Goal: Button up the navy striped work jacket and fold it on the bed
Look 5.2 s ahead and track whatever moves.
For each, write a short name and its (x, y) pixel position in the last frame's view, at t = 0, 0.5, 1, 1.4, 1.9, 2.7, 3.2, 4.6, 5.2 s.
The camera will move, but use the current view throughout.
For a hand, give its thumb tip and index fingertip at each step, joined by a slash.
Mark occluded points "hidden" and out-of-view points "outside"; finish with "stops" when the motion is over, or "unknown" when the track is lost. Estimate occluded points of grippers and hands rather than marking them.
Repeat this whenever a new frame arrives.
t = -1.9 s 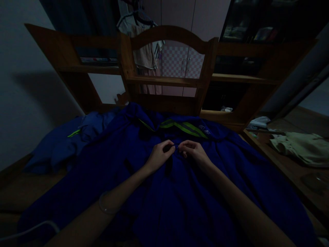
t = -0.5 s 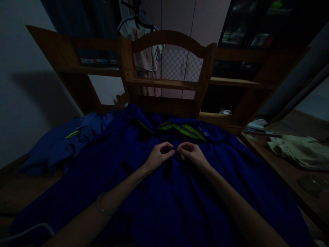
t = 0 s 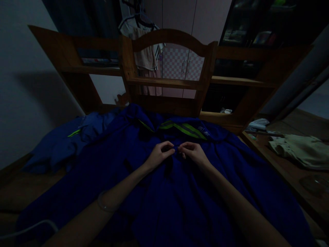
navy work jacket with green stripes: (172, 172) (172, 172) (172, 173) (172, 174) (172, 173) (171, 174) (162, 176) stops
left hand: (176, 150)/(175, 149) (176, 150)/(175, 150) (175, 151)/(174, 151) (175, 152)/(174, 151) (175, 151)/(175, 151) (179, 160)/(183, 150) (175, 167)/(181, 155) (175, 161)/(181, 158) (172, 169)/(174, 164)
right hand: (180, 148)/(180, 150) (179, 149)/(179, 150) (179, 150)/(178, 151) (178, 150)/(178, 151) (179, 150)/(179, 152) (183, 144)/(185, 148) (185, 184)/(178, 179) (183, 185)/(182, 166) (198, 177)/(201, 162)

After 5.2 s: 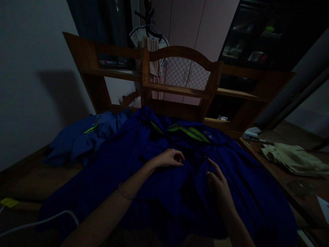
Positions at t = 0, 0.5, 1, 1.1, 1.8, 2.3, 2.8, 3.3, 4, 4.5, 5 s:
navy work jacket with green stripes: (176, 172) (175, 172) (176, 172) (176, 172) (176, 172) (178, 173) (176, 172) (175, 173) (176, 171) (180, 168) (182, 168)
left hand: (184, 166)/(185, 162) (187, 178)/(188, 174) (194, 183)/(194, 171) (191, 184)/(195, 172) (189, 166)/(189, 165) (185, 147)/(183, 148) (183, 146)/(179, 147) (179, 145)/(176, 146) (186, 147)/(182, 147) (180, 151)/(181, 147) (183, 150)/(183, 148)
right hand: (208, 172)/(209, 161) (211, 175)/(209, 162) (220, 174)/(218, 163) (224, 173)/(221, 164) (201, 176)/(197, 168) (192, 183)/(193, 169) (191, 175)/(191, 163) (191, 176)/(188, 170) (216, 142)/(209, 136) (190, 152)/(184, 148) (192, 150)/(188, 149)

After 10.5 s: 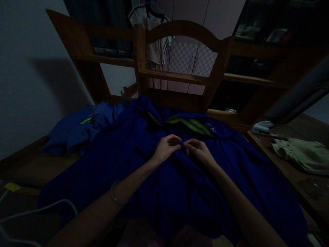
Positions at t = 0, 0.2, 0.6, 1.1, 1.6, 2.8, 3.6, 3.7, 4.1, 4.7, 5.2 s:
navy work jacket with green stripes: (176, 162) (176, 161) (173, 166) (172, 171) (173, 183) (174, 184) (173, 180) (174, 180) (173, 175) stops
left hand: (181, 146)/(182, 141) (182, 144)/(181, 141) (184, 142)/(181, 144) (181, 189)/(183, 160) (153, 186)/(165, 186) (189, 209)/(189, 209) outside/(199, 221) outside/(197, 221) (163, 214)/(168, 203) (170, 223)/(172, 218) (172, 227)/(175, 221)
right hand: (185, 143)/(185, 147) (185, 143)/(185, 146) (187, 166)/(190, 156) (216, 161)/(217, 170) (234, 170)/(232, 180) (200, 233)/(193, 222) outside/(186, 238) outside/(188, 245) (198, 243)/(194, 240) (188, 242)/(181, 231) outside/(182, 241)

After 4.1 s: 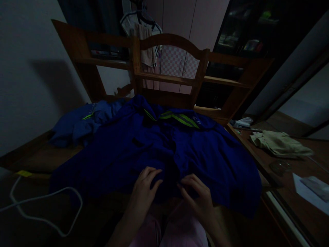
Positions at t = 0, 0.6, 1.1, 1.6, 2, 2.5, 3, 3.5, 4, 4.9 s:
left hand: (159, 178)/(163, 171) (165, 180)/(166, 179) (166, 182)/(168, 180) (165, 185)/(169, 183) (169, 187)/(169, 183) (167, 186)/(168, 182) (168, 189)/(170, 183) (169, 191)/(172, 184) (170, 189)/(170, 185) (172, 190)/(170, 187)
right hand: (183, 188)/(181, 186) (177, 189)/(172, 183) (178, 191)/(173, 187) (178, 189)/(175, 187) (177, 190)/(175, 189) (176, 190)/(172, 190) (177, 186)/(177, 188) (178, 186)/(178, 190) (180, 185)/(178, 190) (179, 205)/(173, 189)

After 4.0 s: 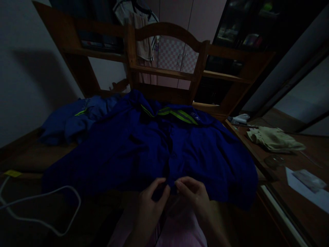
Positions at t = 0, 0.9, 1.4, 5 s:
right hand: (178, 182)/(177, 187) (178, 202)/(172, 187) (184, 202)/(178, 186) unknown

